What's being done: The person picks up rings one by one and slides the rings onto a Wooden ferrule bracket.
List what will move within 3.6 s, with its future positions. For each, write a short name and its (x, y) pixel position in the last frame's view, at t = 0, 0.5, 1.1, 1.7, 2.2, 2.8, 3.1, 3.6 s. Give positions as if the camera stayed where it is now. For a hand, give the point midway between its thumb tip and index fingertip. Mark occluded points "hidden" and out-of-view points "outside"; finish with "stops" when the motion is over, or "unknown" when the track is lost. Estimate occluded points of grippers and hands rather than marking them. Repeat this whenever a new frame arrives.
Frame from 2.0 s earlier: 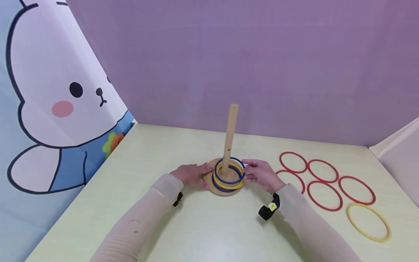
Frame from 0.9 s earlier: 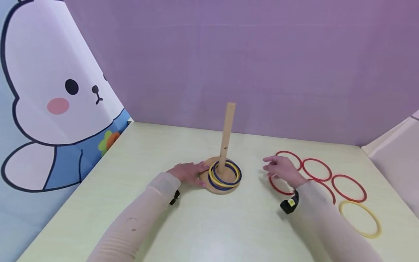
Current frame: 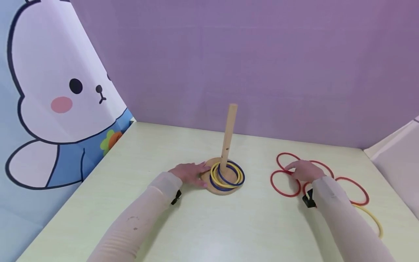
red plastic ring: (285, 183) (283, 183) (270, 183) (265, 183) (266, 179) (270, 154) (269, 147) hidden
right hand: (288, 176) (286, 177) (276, 179) (272, 178) (275, 174) (280, 151) (280, 144) unknown

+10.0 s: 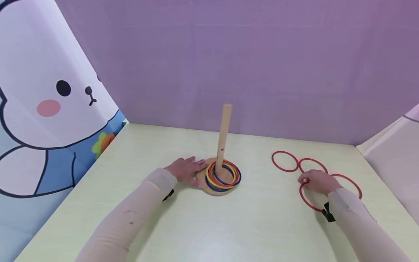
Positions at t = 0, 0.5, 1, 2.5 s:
red plastic ring: (316, 196) (304, 200) (284, 198) hidden
right hand: (301, 187) (299, 187) (287, 189) unknown

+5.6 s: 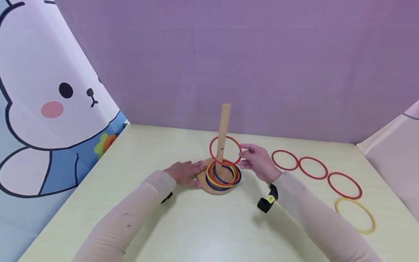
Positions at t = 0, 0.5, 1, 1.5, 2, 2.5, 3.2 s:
red plastic ring: (225, 151) (223, 163) (223, 170) (224, 172) (227, 170) stops
right hand: (238, 151) (235, 163) (234, 167) (234, 167) (254, 162) (288, 161) unknown

